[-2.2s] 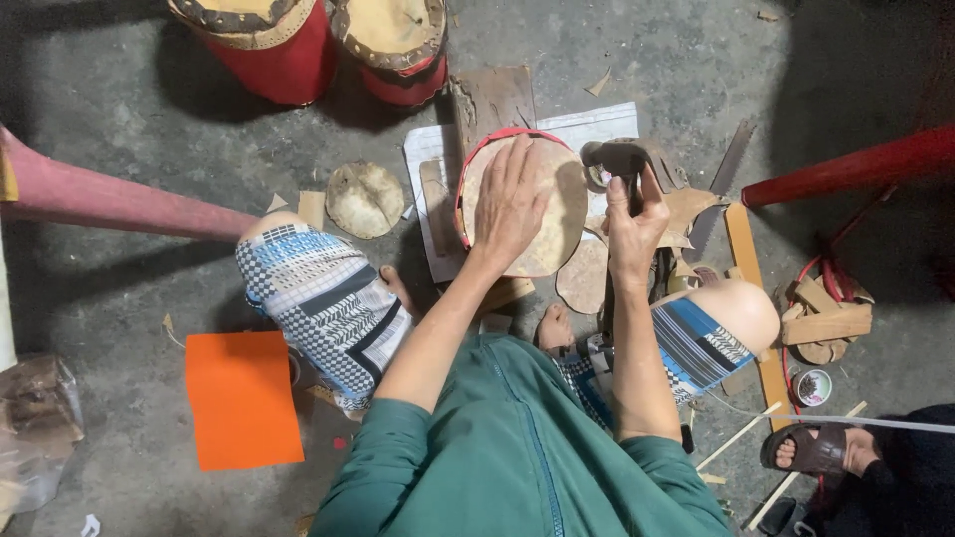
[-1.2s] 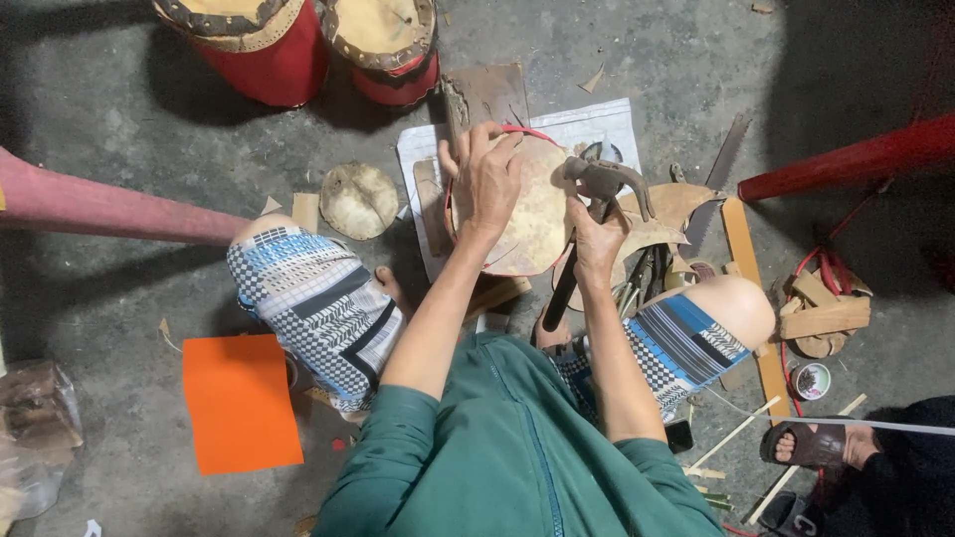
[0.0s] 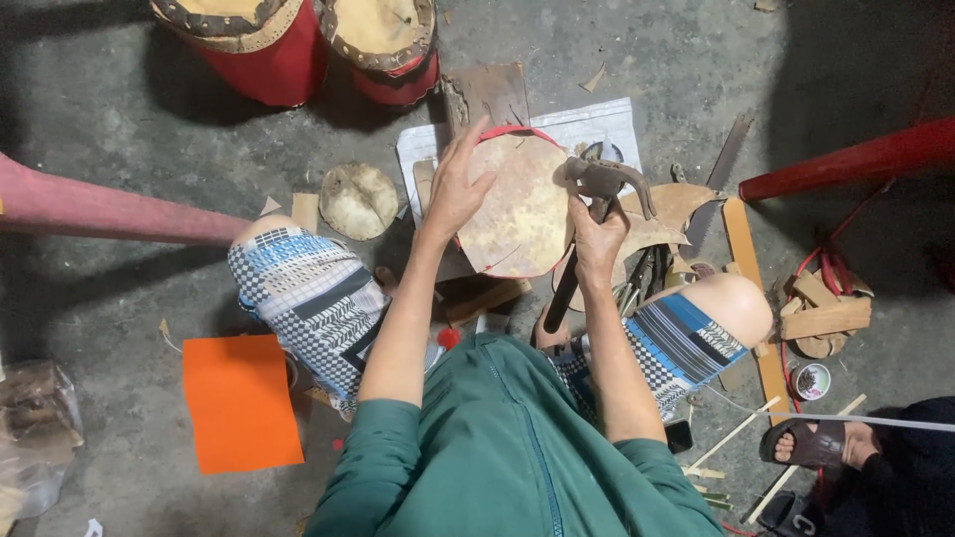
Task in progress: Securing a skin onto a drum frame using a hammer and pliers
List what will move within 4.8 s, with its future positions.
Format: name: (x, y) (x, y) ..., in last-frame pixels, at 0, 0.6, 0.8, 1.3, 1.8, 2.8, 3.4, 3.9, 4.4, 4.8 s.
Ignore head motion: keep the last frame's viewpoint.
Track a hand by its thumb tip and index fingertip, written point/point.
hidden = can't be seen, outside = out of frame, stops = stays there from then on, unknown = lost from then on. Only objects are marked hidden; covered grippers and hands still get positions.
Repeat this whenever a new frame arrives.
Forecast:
claw hammer with dark handle: (597, 212) (596, 210) (596, 210) (594, 206) (595, 202) (559, 149) (602, 207) (602, 220) stops
left hand: (496, 177)/(489, 117) (519, 162)/(518, 127) (527, 153)/(520, 136) (524, 143)/(522, 138) (524, 141)/(521, 139) (523, 141)/(521, 140) (517, 164)/(514, 139) (459, 194)/(454, 174) (462, 195)/(453, 172) (540, 288)/(533, 227)
right hand: (575, 198)/(585, 191) (575, 198)/(585, 189) (574, 197)/(584, 189) (569, 193)/(578, 198) (569, 197)/(580, 194) (540, 149)/(547, 144) (579, 189)/(596, 194) (578, 206)/(598, 199) (575, 203)/(594, 203) (570, 200)/(591, 200)

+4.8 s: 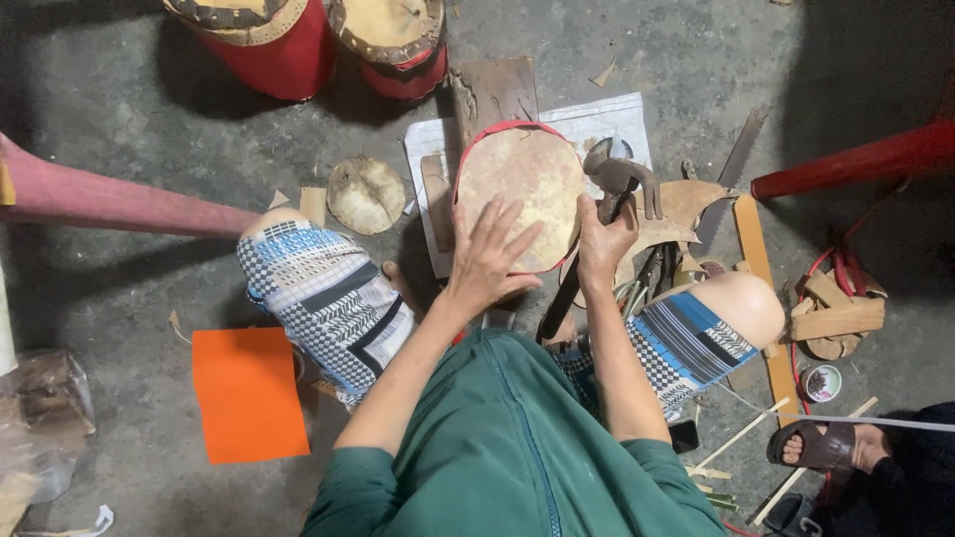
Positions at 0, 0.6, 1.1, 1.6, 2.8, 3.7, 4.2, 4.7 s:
claw hammer with dark handle: (610, 213) (607, 214) (604, 214) (608, 203) (586, 139) (607, 165) (594, 143) (601, 127)
left hand: (546, 284)/(539, 222) (546, 234)/(531, 198) (532, 147)/(527, 138) (529, 144)/(528, 143) (531, 143)/(530, 146) (552, 190)/(539, 142) stops
right hand: (577, 196)/(598, 195) (578, 196)/(593, 201) (578, 197)/(592, 204) (580, 190)/(593, 195) (561, 141)/(566, 118) (590, 167)/(601, 148) (572, 148)/(574, 140) (572, 128)/(576, 109)

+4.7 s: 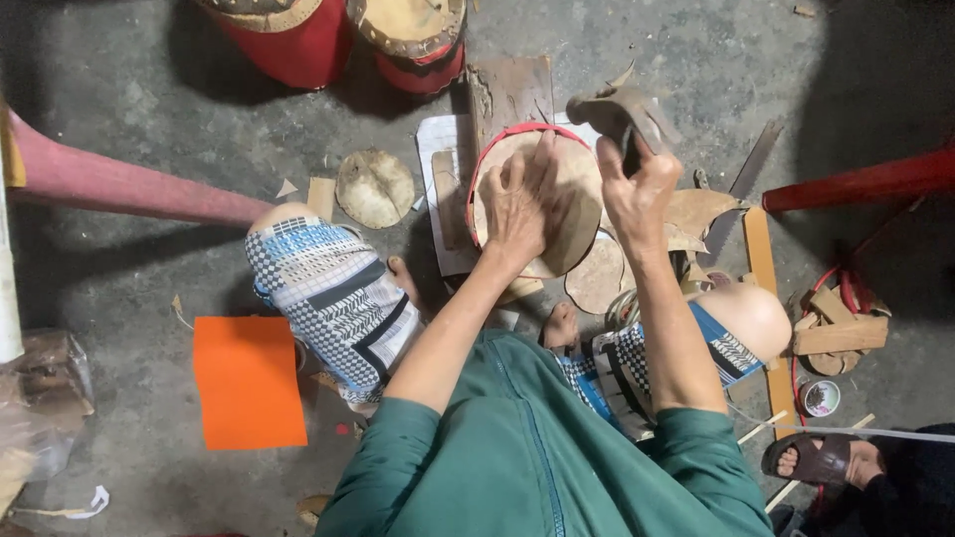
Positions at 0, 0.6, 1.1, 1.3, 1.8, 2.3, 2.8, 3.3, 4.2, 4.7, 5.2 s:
claw hammer with dark handle: (627, 137) (614, 147) (627, 136) (609, 138) (625, 133) (607, 138) (620, 139) (618, 167) (621, 227) stops
left hand: (570, 194)/(557, 150) (569, 198)/(554, 154) (569, 199)/(555, 153) (562, 198)/(553, 159) (567, 197)/(556, 159) (555, 198)/(549, 152) (565, 197)/(552, 149) (565, 195)/(554, 149) (487, 208)/(475, 179) (556, 291)/(548, 238) (555, 282)/(551, 233)
right hand: (597, 137)/(602, 118) (587, 150)/(590, 138) (594, 137)/(599, 124) (586, 139)/(592, 146) (597, 130)/(600, 128) (588, 148)/(589, 117) (594, 145)/(600, 121) (596, 169)/(603, 155) (596, 215)/(606, 211) (597, 209)/(608, 214) (591, 214)/(602, 215)

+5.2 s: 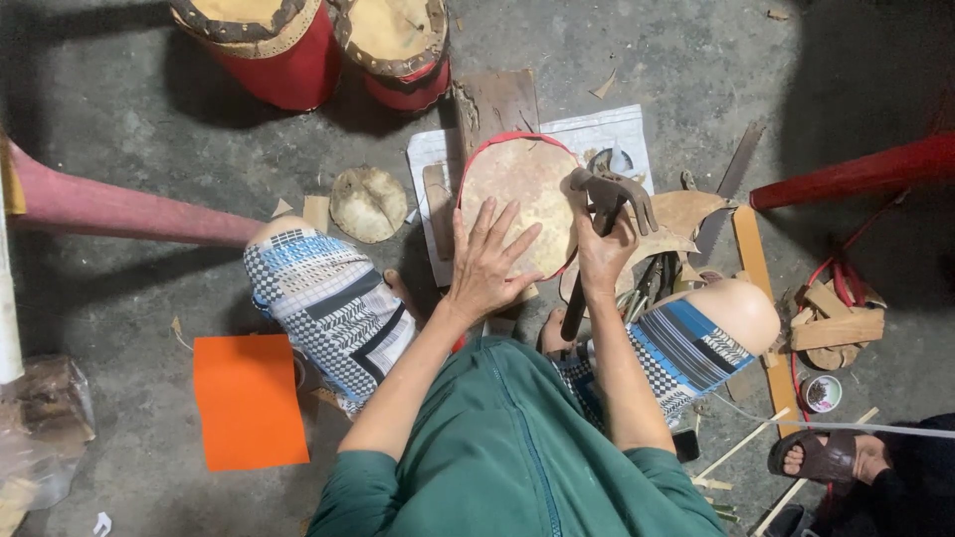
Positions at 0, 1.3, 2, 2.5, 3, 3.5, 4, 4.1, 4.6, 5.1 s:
claw hammer with dark handle: (604, 218) (589, 156) (582, 138) (600, 154) (599, 180) (601, 176) (596, 134) (576, 142) (589, 144) (598, 126)
left hand: (545, 274)/(538, 227) (555, 204)/(542, 149) (560, 204)/(543, 151) (546, 191)/(542, 145) (538, 143)/(540, 144) (536, 141)/(531, 140) (537, 141)/(531, 143) (538, 142)/(530, 142) (537, 145)/(536, 144) (538, 147)/(537, 147)
right hand: (576, 207)/(587, 207) (571, 151)/(572, 157) (564, 140)/(559, 122) (582, 154)/(586, 143) (567, 171)/(586, 154) (576, 172)/(586, 164) (574, 135)/(574, 113) (562, 142)/(560, 117) (567, 147)/(568, 125) (575, 130)/(568, 112)

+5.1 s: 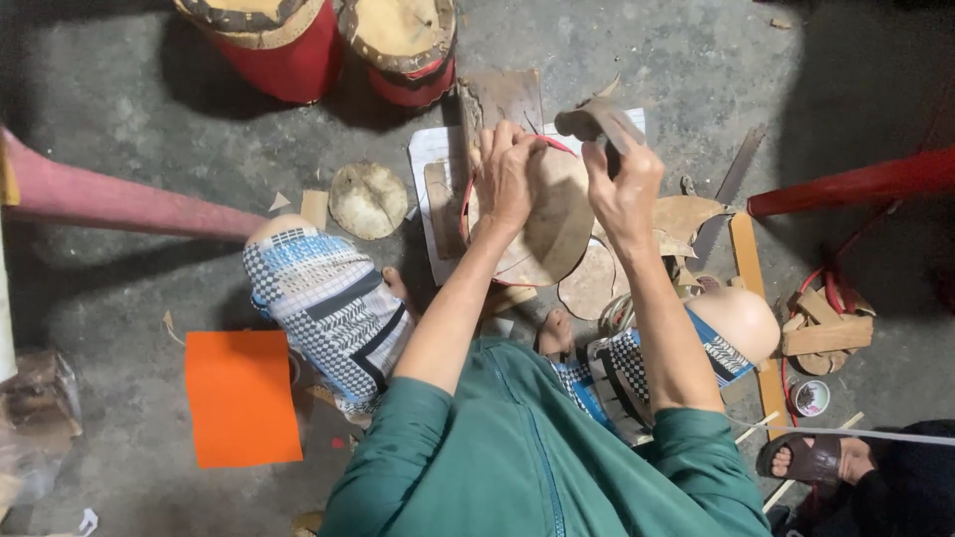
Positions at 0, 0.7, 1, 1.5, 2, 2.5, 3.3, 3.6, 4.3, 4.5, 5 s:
claw hammer with dark handle: (609, 137) (597, 151) (607, 139) (581, 144) (656, 204) (783, 157) hidden hidden hidden hidden hidden
left hand: (544, 155)/(544, 155) (541, 153)/(539, 154) (539, 155)/(539, 154) (523, 156)/(529, 152) (536, 149)/(539, 150) (541, 153)/(540, 153) stops
right hand: (585, 140)/(579, 122) (577, 157)/(581, 134) (581, 144)/(583, 118) (569, 152)/(571, 118) (660, 156)/(662, 157) (755, 160)/(761, 159) (627, 340)/(631, 349) (612, 352)/(620, 361) (584, 380)/(592, 381) (601, 365)/(603, 365) (738, 330)/(766, 345)

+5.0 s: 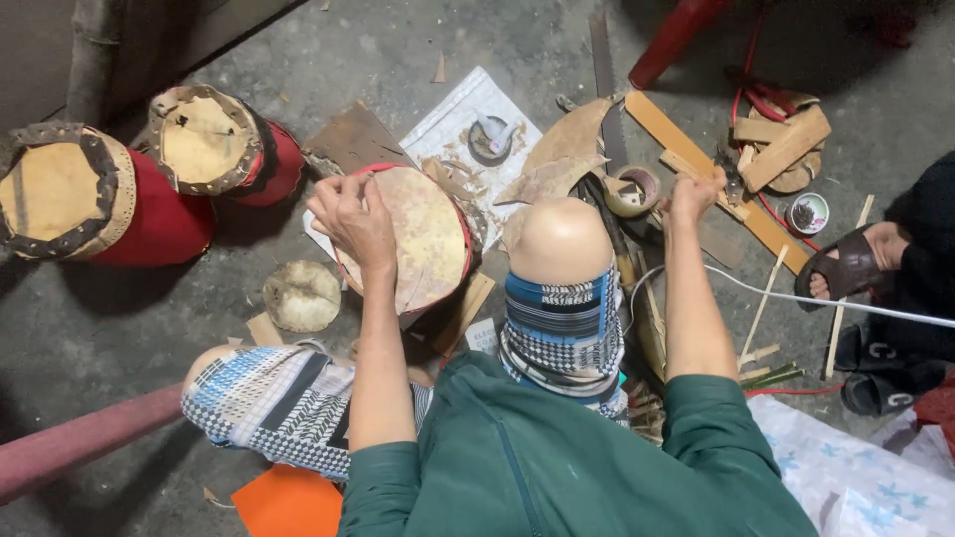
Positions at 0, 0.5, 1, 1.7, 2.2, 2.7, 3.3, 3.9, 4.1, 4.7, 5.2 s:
red-handled pliers: (768, 100) (768, 100) (768, 100) (767, 106) (697, 53) outside (366, 180) (314, 230) (312, 234) (308, 218) (310, 220)
red drum with loose pale skin: (403, 242) (412, 233) (423, 199) (428, 202) (451, 216) (374, 261) (336, 248) (365, 252) (371, 246) (377, 242) (377, 240)
short flat wood piece: (785, 148) (785, 148) (805, 122) (816, 143) (599, 246) stops
left hand: (375, 180)/(371, 182) (385, 170)/(382, 172) (389, 154)/(388, 148) (389, 160)/(385, 153) (409, 165)/(410, 161) (318, 219)/(316, 217) (293, 193)/(291, 192) (330, 203)/(331, 203) (341, 198)/(342, 198) (348, 189)/(350, 187) (352, 190)/(352, 186)
right hand: (687, 172)/(721, 167) (703, 155)/(734, 155) (752, 137)/(794, 125) (744, 153)/(773, 142) (696, 67)/(701, 67) (590, 66)/(568, 87) (413, 198)/(412, 153) (367, 237)/(364, 183) (377, 237)/(369, 183) (382, 217)/(370, 164) (378, 219)/(371, 172)

